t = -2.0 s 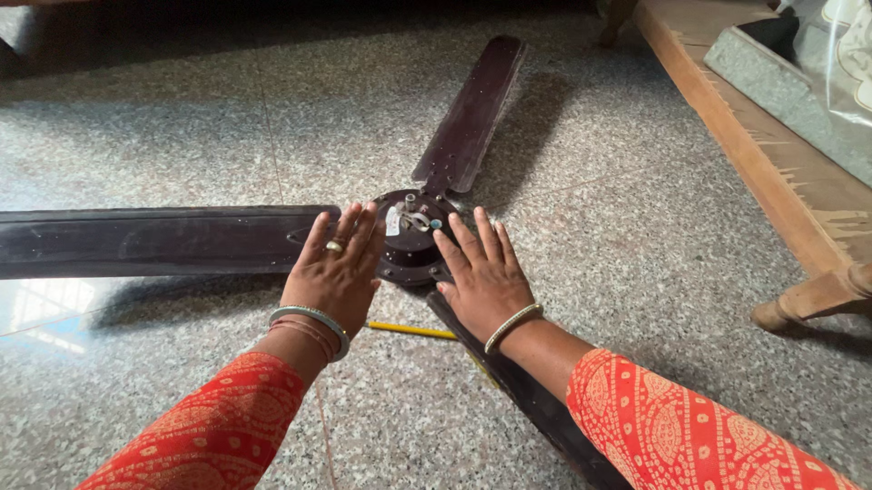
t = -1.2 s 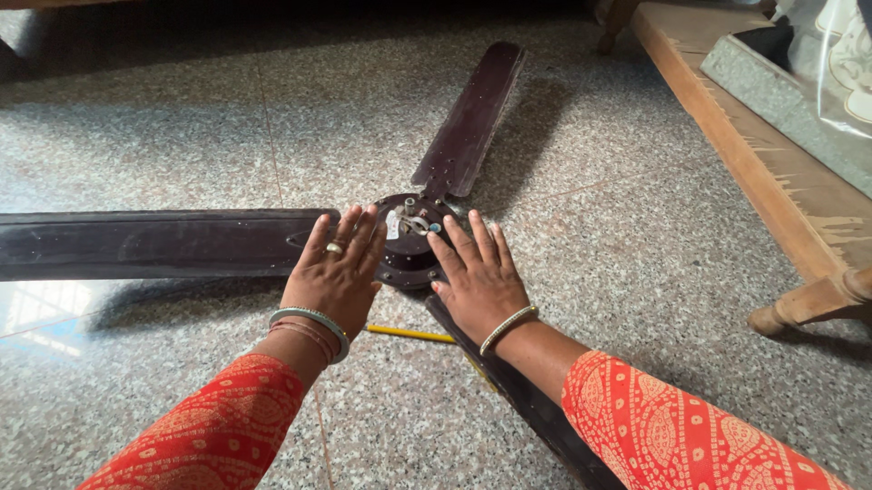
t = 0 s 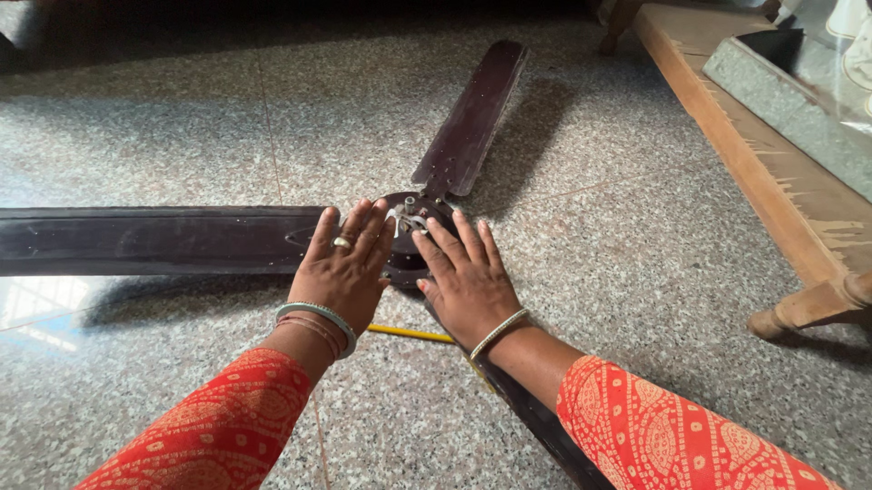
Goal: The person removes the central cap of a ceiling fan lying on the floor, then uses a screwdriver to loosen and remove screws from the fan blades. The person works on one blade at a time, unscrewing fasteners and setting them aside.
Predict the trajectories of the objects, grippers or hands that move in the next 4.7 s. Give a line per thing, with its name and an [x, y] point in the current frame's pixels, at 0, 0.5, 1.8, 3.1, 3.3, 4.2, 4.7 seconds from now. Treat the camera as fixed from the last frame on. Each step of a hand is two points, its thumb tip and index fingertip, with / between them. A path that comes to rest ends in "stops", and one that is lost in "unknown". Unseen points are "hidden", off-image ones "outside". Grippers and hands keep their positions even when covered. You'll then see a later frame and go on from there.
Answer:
left hand: [386, 281]/[391, 218] [391, 277]/[396, 212] [316, 281]/[311, 214] [302, 277]/[278, 212] [308, 281]/[295, 212] [385, 265]/[380, 196] [396, 275]/[393, 208]
right hand: [420, 284]/[418, 232] [432, 280]/[423, 234] [385, 276]/[372, 228] [343, 298]/[330, 237] [352, 292]/[339, 231] [430, 273]/[440, 198] [443, 345]/[435, 262]

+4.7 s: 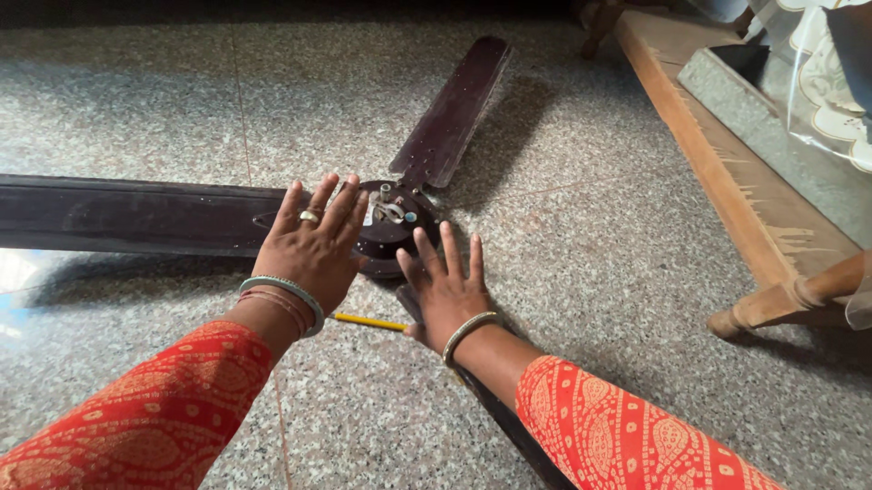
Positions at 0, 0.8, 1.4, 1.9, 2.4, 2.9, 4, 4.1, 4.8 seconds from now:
dark brown three-blade ceiling fan: [387, 226] [388, 224] [384, 228] [382, 228] [376, 230] [376, 230] [367, 234] [368, 233] [335, 250]
left hand: [363, 260]/[362, 193] [381, 274]/[382, 211] [359, 290]/[362, 230] [339, 300]/[347, 241] [328, 301]/[342, 244] [308, 315]/[323, 257] [256, 311]/[279, 270] [254, 310]/[276, 269] [187, 335]/[223, 292]
right hand: [408, 332]/[403, 250] [447, 370]/[422, 288] [458, 334]/[450, 262] [439, 305]/[435, 243] [415, 306]/[407, 244] [446, 307]/[436, 249] [474, 292]/[458, 267] [473, 293]/[456, 267] [457, 305]/[440, 280]

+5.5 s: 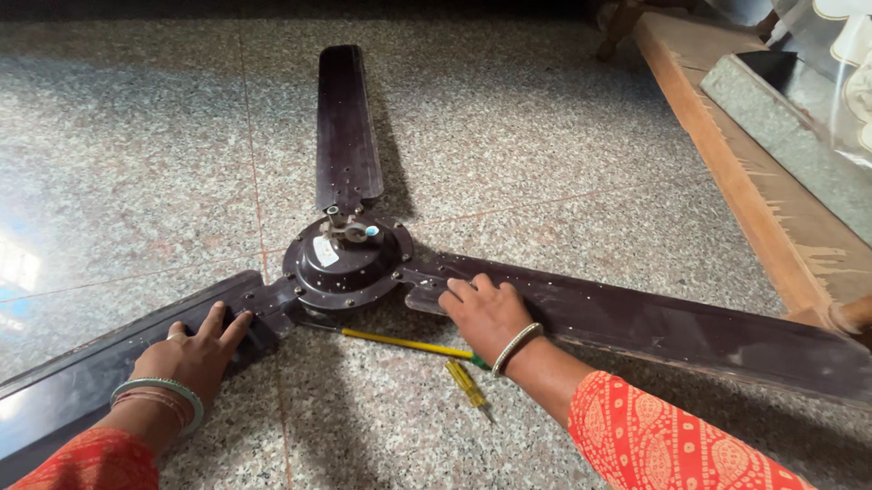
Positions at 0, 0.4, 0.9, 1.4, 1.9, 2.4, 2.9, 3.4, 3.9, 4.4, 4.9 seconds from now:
dark brown three-blade ceiling fan: [346, 263] [350, 266] [352, 269] [341, 267] [341, 272] [331, 277] [343, 222] [313, 174] [260, 156] [247, 74] outside
left hand: [205, 371]/[247, 312] [284, 342]/[265, 297] [343, 268]/[335, 220] [363, 261]/[347, 229] [363, 262]/[353, 241] [353, 265]/[342, 246] [355, 221]/[362, 193] [329, 188]/[325, 136] [256, 171]/[232, 96] [232, 144]/[157, 23] unknown
right hand: [463, 312]/[451, 301] [468, 335]/[452, 311] [414, 314]/[415, 289] [382, 287]/[380, 279] [383, 285]/[376, 294] [375, 310]/[363, 316] [367, 264]/[372, 274] [442, 203]/[356, 205] [438, 165]/[329, 182] [500, 101]/[330, 90] outside

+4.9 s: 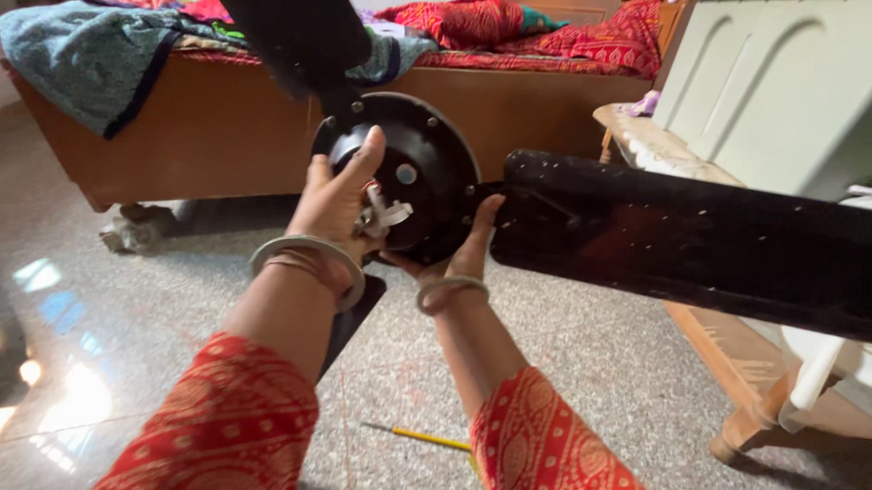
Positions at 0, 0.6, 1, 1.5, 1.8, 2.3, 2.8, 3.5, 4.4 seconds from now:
dark brown three-blade ceiling fan: [395, 180] [369, 180] [356, 198] [362, 234] [345, 234] [356, 236] [352, 239] [346, 238] [331, 223]
left hand: [372, 140]/[338, 148] [336, 144]/[282, 146] [303, 155]/[259, 196] [271, 184]/[292, 203] [250, 212]/[302, 201] [279, 219]/[303, 210] [294, 224]/[324, 216] [280, 231]/[309, 215] [265, 208]/[294, 196]
right hand: [509, 203]/[447, 198] [474, 202]/[420, 181] [456, 203]/[426, 188] [446, 220]/[395, 214] [405, 218]/[388, 216] [401, 237]/[392, 230] [401, 242]/[389, 237] [399, 233]/[386, 245] [402, 232]/[375, 248]

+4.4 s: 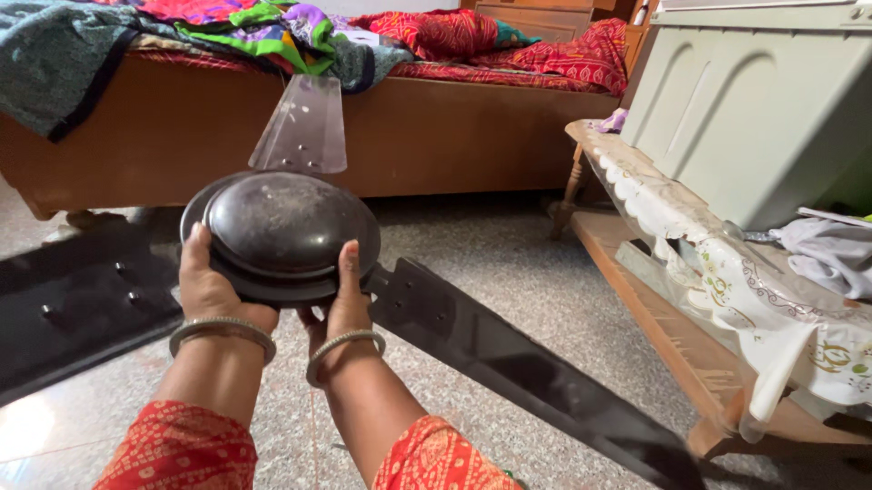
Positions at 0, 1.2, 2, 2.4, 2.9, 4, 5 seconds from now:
dark brown three-blade ceiling fan: [279, 238] [232, 233] [161, 164] [215, 163] [239, 142] [291, 208] [324, 222]
left hand: [198, 224]/[237, 207] [158, 202]/[174, 199] [68, 71]/[42, 41] [150, 84]/[147, 70] [231, 64]/[235, 61] [363, 198]/[373, 177] [277, 243]/[281, 241]
right hand: [357, 250]/[331, 261] [277, 274]/[321, 228] [215, 232]/[256, 205] [257, 208]/[285, 194] [273, 194]/[256, 177] [370, 202]/[312, 180] [391, 227]/[322, 201]

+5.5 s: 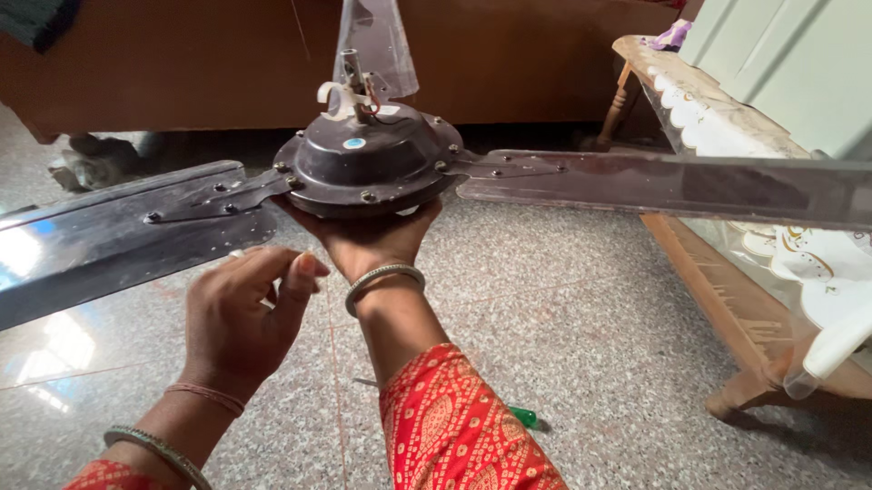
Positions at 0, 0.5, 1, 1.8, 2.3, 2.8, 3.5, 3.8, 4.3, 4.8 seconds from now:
dark brown three-blade ceiling fan: [368, 161] [381, 174] [387, 229] [409, 277] [402, 310] [389, 332] [376, 345] [377, 343] [373, 347] [373, 349]
left hand: [312, 263]/[311, 280] [189, 221]/[250, 204] [223, 256]/[269, 240] [292, 295]/[332, 282] [292, 331]/[329, 316] [292, 348]/[323, 334] [274, 369]/[313, 358] [272, 371]/[310, 362] [265, 401]/[312, 402] [275, 420]/[315, 426]
right hand: [448, 191]/[365, 142] [446, 196]/[381, 158] [442, 232]/[389, 208] [447, 282]/[417, 282] [435, 325]/[411, 319] [436, 357]/[402, 352] [413, 378]/[414, 370] [435, 399]/[435, 376] [445, 413]/[429, 382] [449, 407]/[432, 380]

